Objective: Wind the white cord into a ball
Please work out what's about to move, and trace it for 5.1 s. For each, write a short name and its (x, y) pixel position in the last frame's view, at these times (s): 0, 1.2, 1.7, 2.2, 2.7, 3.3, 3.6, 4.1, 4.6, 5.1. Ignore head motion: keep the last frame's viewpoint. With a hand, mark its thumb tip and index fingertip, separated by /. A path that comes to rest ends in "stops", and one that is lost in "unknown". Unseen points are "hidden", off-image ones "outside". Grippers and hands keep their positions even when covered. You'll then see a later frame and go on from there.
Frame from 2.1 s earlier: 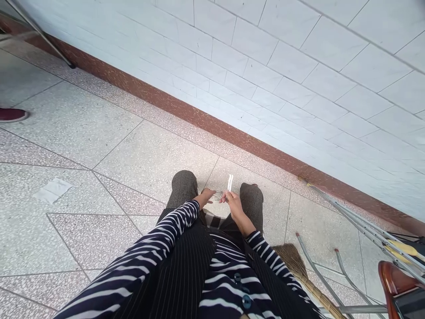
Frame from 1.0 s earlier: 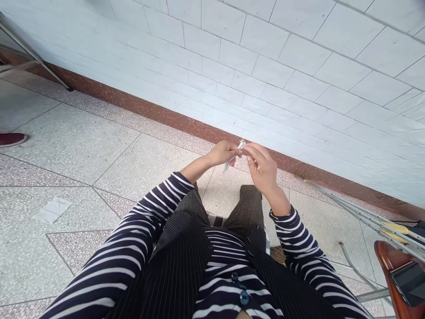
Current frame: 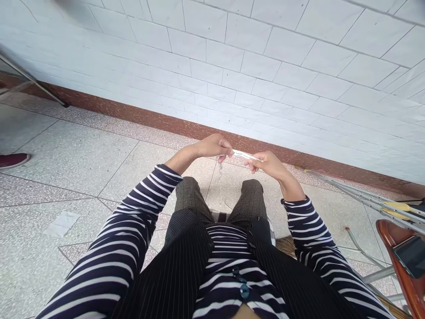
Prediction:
white cord: (244, 155) (242, 152) (239, 157) (230, 172) (235, 170) (233, 170) (232, 171) (240, 160) (236, 165) (233, 168)
left hand: (234, 156)/(229, 160) (240, 166)/(241, 166) (233, 174)/(234, 181) (230, 154)/(230, 163) (227, 166)/(229, 166) (231, 171)/(234, 173) (228, 168)/(231, 168) (234, 179)/(233, 187) (229, 169)/(228, 178) (228, 158)/(229, 163)
right hand: (246, 160)/(244, 166) (240, 152)/(235, 144) (243, 152)/(241, 144) (237, 178)/(228, 181) (234, 173)/(227, 172) (231, 172)/(224, 171) (231, 172)/(223, 170) (236, 165)/(236, 151) (235, 176)/(234, 158) (233, 174)/(229, 177)

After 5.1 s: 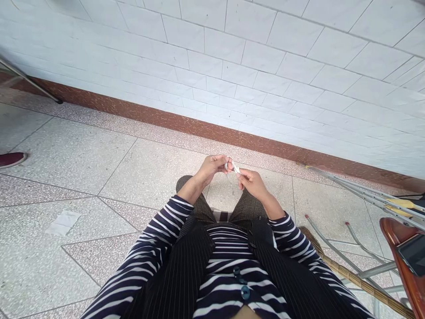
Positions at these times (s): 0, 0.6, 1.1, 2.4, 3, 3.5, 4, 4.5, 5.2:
white cord: (236, 168) (238, 167) (239, 162) (239, 173) (236, 168) (237, 162) (233, 169) (240, 163) (234, 179)
left hand: (230, 158)/(232, 163) (239, 173)/(241, 174) (237, 180)/(234, 188) (238, 173)/(238, 177) (229, 170)/(224, 177) (234, 157)/(233, 162) (230, 169)/(227, 175) (231, 173)/(227, 179) (227, 167)/(225, 173)
right hand: (236, 174)/(232, 178) (238, 168)/(230, 166) (233, 176)/(235, 152) (243, 187)/(230, 170) (239, 189)/(232, 165) (241, 186)/(229, 155) (234, 191)/(226, 166) (242, 189)/(233, 156) (240, 199)/(226, 180)

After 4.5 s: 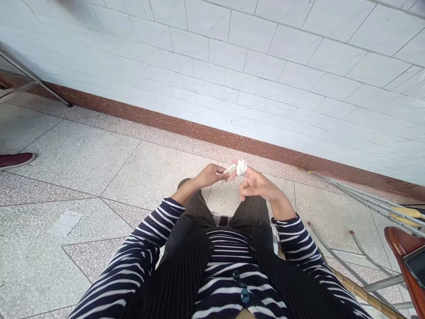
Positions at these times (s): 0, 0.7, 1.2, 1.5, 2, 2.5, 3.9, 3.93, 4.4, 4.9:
white cord: (240, 167) (233, 183) (239, 168) (233, 183) (241, 163) (235, 180) (238, 170) (238, 170) (238, 172) (239, 176)
left hand: (231, 177)/(227, 182) (228, 170)/(225, 177) (231, 184)/(226, 191) (226, 174)/(226, 178) (233, 184)/(231, 192) (228, 176)/(226, 181) (237, 168)/(236, 167) (237, 169)/(236, 167) (238, 170)/(237, 170) (239, 174)/(238, 173)
right hand: (241, 192)/(234, 160) (239, 202)/(226, 183) (235, 190)/(233, 163) (235, 202)/(226, 185) (237, 188)/(234, 158) (234, 197)/(232, 188) (236, 178)/(240, 159) (236, 178)/(238, 160) (241, 172)/(239, 166) (241, 178)/(239, 175)

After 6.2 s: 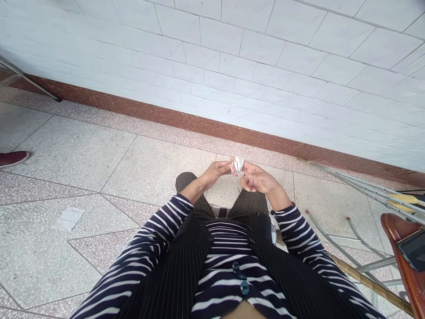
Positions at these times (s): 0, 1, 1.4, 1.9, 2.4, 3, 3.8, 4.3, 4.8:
white cord: (238, 164) (233, 165) (239, 151) (233, 168) (235, 167) (232, 164) (239, 161) (236, 165) (237, 162)
left hand: (235, 166)/(237, 172) (228, 158)/(226, 164) (233, 179)/(227, 186) (229, 163)/(230, 166) (231, 170)/(239, 161) (233, 164)/(233, 168) (228, 168)/(228, 172) (221, 155)/(219, 165) (233, 175)/(229, 182)
right hand: (245, 176)/(232, 163) (236, 183)/(225, 165) (235, 173)/(231, 150) (233, 176)/(227, 172) (238, 167)/(233, 169) (235, 165)/(235, 155) (239, 162)/(240, 160) (237, 166)/(238, 162) (236, 158)/(239, 158)

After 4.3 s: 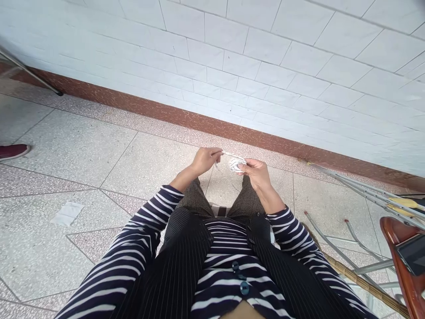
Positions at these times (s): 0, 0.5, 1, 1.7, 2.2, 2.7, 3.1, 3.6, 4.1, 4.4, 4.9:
white cord: (236, 164) (237, 160) (236, 162) (230, 163) (228, 167) (239, 153) (230, 171) (264, 111) (258, 117) (245, 136) (245, 143)
left hand: (222, 153)/(219, 163) (233, 174)/(229, 180) (230, 171)/(228, 178) (229, 169)/(229, 176) (223, 166)/(221, 172) (230, 175)/(227, 183) (225, 164)/(223, 171) (208, 141)/(207, 148) (196, 98)/(198, 105) (231, 150)/(234, 139) (243, 155)/(243, 164)
right hand: (237, 165)/(239, 161) (237, 157)/(240, 157) (235, 161)/(236, 162) (234, 162)/(234, 160) (228, 168)/(229, 168) (240, 154)/(242, 153) (233, 172)/(233, 168) (265, 117)/(266, 114) (260, 122)/(259, 116) (247, 139)/(250, 137) (248, 142)/(250, 142)

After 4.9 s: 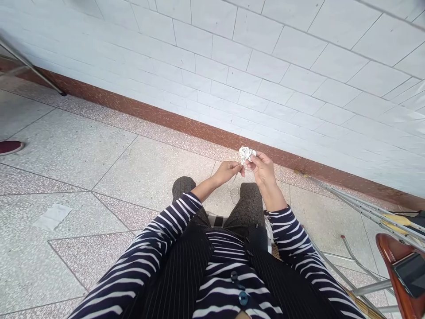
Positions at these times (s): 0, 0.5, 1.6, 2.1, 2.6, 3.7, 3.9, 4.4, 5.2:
white cord: (246, 154) (240, 164) (234, 177) (235, 174) (237, 164) (242, 162) (241, 163) (242, 161) (233, 174)
left hand: (244, 166)/(244, 175) (229, 174)/(227, 182) (235, 178)/(237, 173) (230, 168)/(229, 173) (230, 177)/(228, 181) (230, 163)/(233, 154) (246, 173)/(246, 172) (235, 175)/(232, 184) (226, 174)/(224, 182)
right hand: (250, 154)/(252, 154) (243, 164)/(243, 163) (238, 178)/(238, 174) (238, 176)/(238, 170) (240, 165)/(240, 160) (245, 163)/(245, 157) (243, 164)/(243, 159) (245, 162)/(246, 157) (236, 175)/(236, 170)

